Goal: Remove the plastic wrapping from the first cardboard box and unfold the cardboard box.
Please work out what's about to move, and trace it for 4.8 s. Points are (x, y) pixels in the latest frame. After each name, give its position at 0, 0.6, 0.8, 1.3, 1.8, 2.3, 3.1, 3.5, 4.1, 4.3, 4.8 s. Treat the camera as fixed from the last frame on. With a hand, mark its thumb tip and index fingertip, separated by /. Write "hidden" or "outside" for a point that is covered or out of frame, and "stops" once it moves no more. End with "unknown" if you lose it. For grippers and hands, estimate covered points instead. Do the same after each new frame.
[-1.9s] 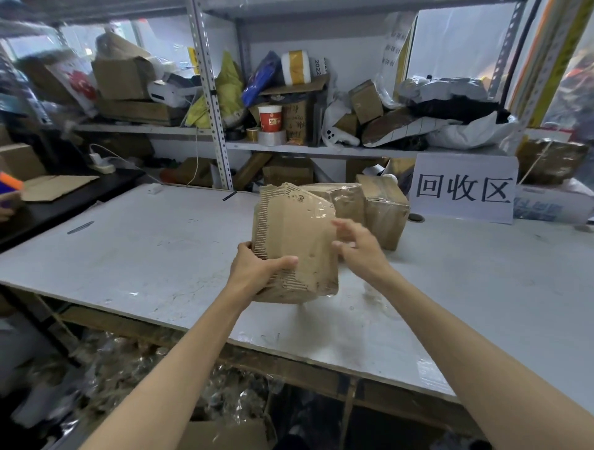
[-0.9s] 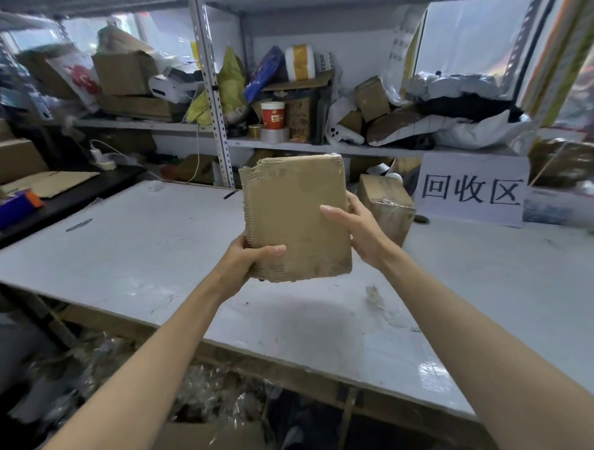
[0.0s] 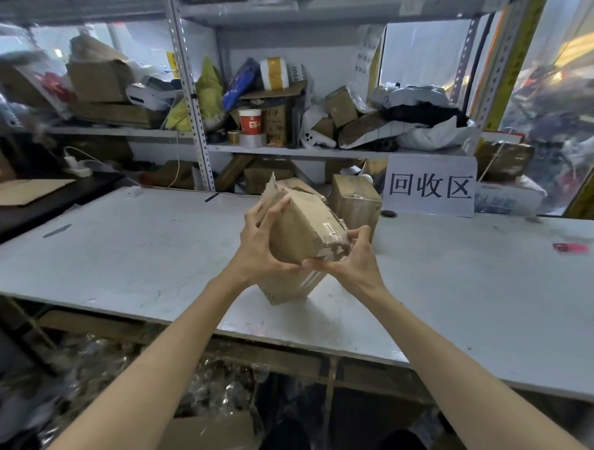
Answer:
worn brown cardboard box: (299, 241) (300, 246) (298, 246) (278, 245) (284, 245) (279, 246) (281, 240) (291, 229) (282, 234) (276, 242) (276, 255)
clear plastic tape strip: (331, 239) (323, 241) (319, 243) (311, 238) (326, 239) (324, 242) (331, 231) (335, 223) (325, 235) (321, 225) (306, 240)
left hand: (310, 263)/(287, 191) (314, 265)/(300, 200) (305, 262)/(288, 201) (313, 254)/(286, 195) (323, 250)/(298, 190) (329, 260)/(288, 189) (300, 239)/(272, 193) (311, 250)/(284, 195) (300, 253)/(266, 206) (293, 248)/(255, 204) (290, 232)/(251, 203)
right hand: (304, 262)/(343, 236) (315, 240)/(316, 232) (320, 238)/(320, 236) (298, 241)/(307, 232) (314, 233)/(328, 229) (316, 224)/(320, 213) (353, 232)/(353, 231) (336, 202)/(358, 209) (343, 221)/(340, 231) (337, 215)/(342, 220) (312, 228)/(310, 222)

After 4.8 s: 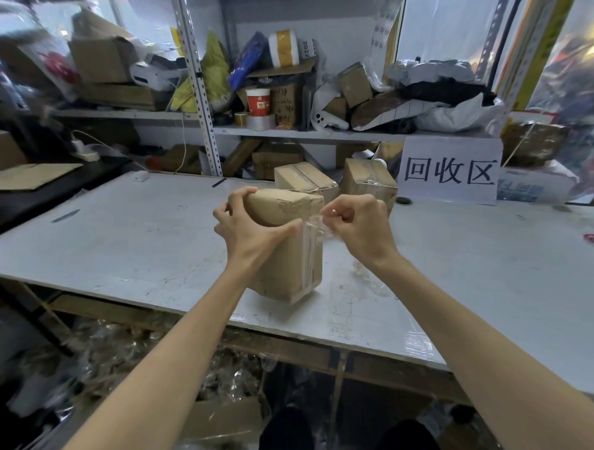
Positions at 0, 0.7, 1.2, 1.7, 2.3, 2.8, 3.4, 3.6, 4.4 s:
worn brown cardboard box: (285, 244) (295, 247) (292, 246) (296, 246) (292, 241) (299, 238) (302, 236) (302, 236) (296, 227)
clear plastic tape strip: (317, 228) (320, 219) (314, 228) (315, 227) (309, 229) (311, 227) (313, 240) (312, 234) (321, 255)
left hand: (300, 220)/(258, 188) (303, 217)/(260, 189) (301, 237)/(247, 192) (300, 236)/(260, 193) (298, 237)/(256, 196) (299, 236)/(265, 200) (303, 243)/(269, 207) (303, 246)/(268, 207) (304, 244)/(264, 212)
right hand: (324, 215)/(322, 209) (317, 218)/(329, 212) (322, 230)/(319, 218) (318, 216)/(327, 210) (315, 225)/(314, 221) (318, 218)/(319, 216) (313, 236)/(314, 232) (316, 224)/(316, 220) (328, 248)/(322, 250)

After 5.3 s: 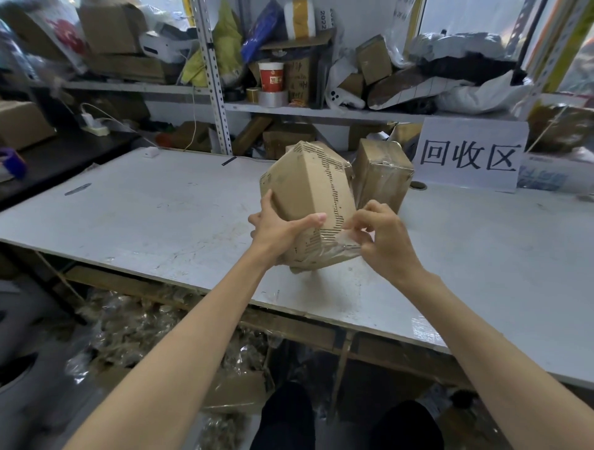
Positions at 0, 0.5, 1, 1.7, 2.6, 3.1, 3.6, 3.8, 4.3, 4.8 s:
worn brown cardboard box: (309, 206) (308, 207) (303, 209) (299, 200) (297, 221) (292, 223) (291, 223) (290, 224) (291, 224) (301, 225)
clear plastic tape strip: (345, 239) (346, 240) (332, 238) (328, 241) (334, 224) (356, 218) (322, 218) (321, 222) (344, 240) (367, 238)
left hand: (326, 217)/(272, 187) (331, 213)/(268, 185) (320, 210)/(260, 189) (322, 217)/(256, 188) (288, 205)/(274, 191) (299, 218)/(271, 191) (296, 222)/(269, 193) (295, 221)/(265, 193) (282, 228)/(259, 202) (294, 226)/(270, 203)
right hand: (353, 231)/(345, 222) (325, 247)/(338, 232) (338, 237)/(337, 223) (319, 245)/(330, 241) (334, 226)/(349, 219) (365, 227)/(374, 214) (311, 205)/(315, 212) (310, 209)/(319, 215) (343, 239)/(351, 230) (366, 227)/(377, 219)

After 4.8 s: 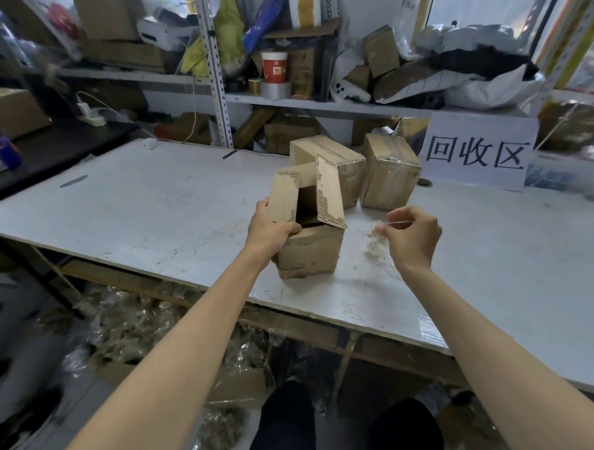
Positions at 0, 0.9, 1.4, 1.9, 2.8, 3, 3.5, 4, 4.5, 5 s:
worn brown cardboard box: (306, 223) (307, 223) (310, 217) (297, 215) (302, 222) (303, 220) (303, 222) (302, 222) (309, 223) (355, 222)
clear plastic tape strip: (375, 238) (341, 242) (335, 237) (382, 253) (375, 259) (399, 263) (416, 267) (438, 272) stops
left hand: (299, 224)/(274, 199) (343, 218)/(291, 201) (319, 218)/(277, 193) (313, 220)/(263, 192) (298, 201)/(272, 192) (293, 198)/(270, 196) (291, 195)/(272, 198) (286, 197)/(265, 199) (278, 173)/(280, 197) (300, 172)/(297, 169)
right hand: (374, 226)/(385, 218) (338, 230)/(337, 237) (338, 233)/(351, 223) (392, 246)/(388, 243) (389, 249)/(380, 242) (400, 244)/(393, 252) (396, 257)/(400, 245) (336, 199)/(345, 167) (306, 201)/(325, 193) (367, 212)/(385, 203)

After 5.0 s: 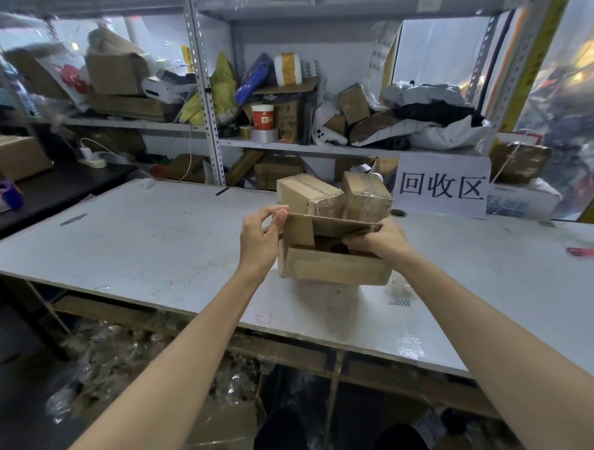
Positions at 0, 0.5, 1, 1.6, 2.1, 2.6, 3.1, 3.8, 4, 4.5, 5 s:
worn brown cardboard box: (332, 249) (329, 215) (321, 213) (320, 210) (317, 197) (324, 194) (327, 203) (361, 177) (403, 190) (461, 235) (466, 225)
left hand: (283, 207)/(282, 204) (307, 228)/(279, 190) (297, 214)/(265, 194) (280, 218)/(276, 195) (266, 214)/(269, 183) (285, 204)/(274, 175) (302, 202)/(271, 185) (327, 200)/(322, 181) (357, 205)/(362, 206) (421, 232)/(409, 230) (433, 234)/(426, 219)
right hand: (342, 239)/(359, 232) (358, 209)/(361, 216) (361, 202)/(355, 203) (368, 200)/(354, 189) (360, 219)/(361, 183) (377, 184)/(368, 196) (345, 198)/(360, 187) (360, 164)/(365, 173) (395, 198)/(408, 189) (510, 229)/(523, 216) (486, 239)/(508, 216)

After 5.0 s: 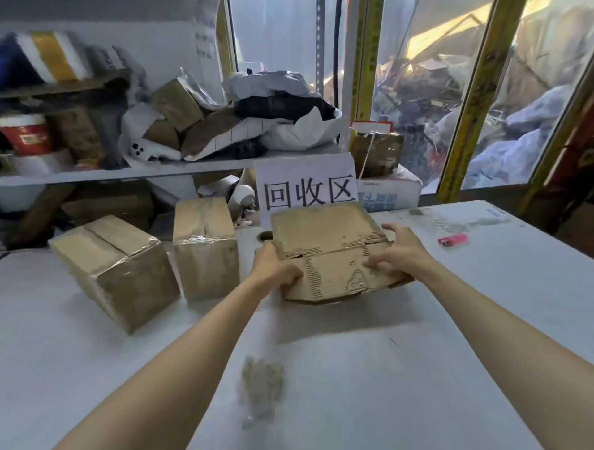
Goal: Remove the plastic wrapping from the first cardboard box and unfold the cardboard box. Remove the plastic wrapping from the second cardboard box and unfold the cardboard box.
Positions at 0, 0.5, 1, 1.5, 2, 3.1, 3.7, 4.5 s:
worn brown cardboard box: (334, 252) (326, 262) (327, 269) stops
taped brown cardboard box: (206, 247) (206, 247) (210, 248) (203, 199) (27, 383) (0, 413) (2, 388) (14, 381)
left hand: (301, 271)/(289, 251) (303, 284)/(293, 269) (170, 311)/(168, 305) (120, 233)/(95, 221) outside outside outside outside
right hand: (360, 263)/(378, 225) (341, 276)/(338, 261) (197, 219)/(217, 236) (198, 263)/(222, 262) outside/(2, 286) outside outside (2, 395)/(30, 382)

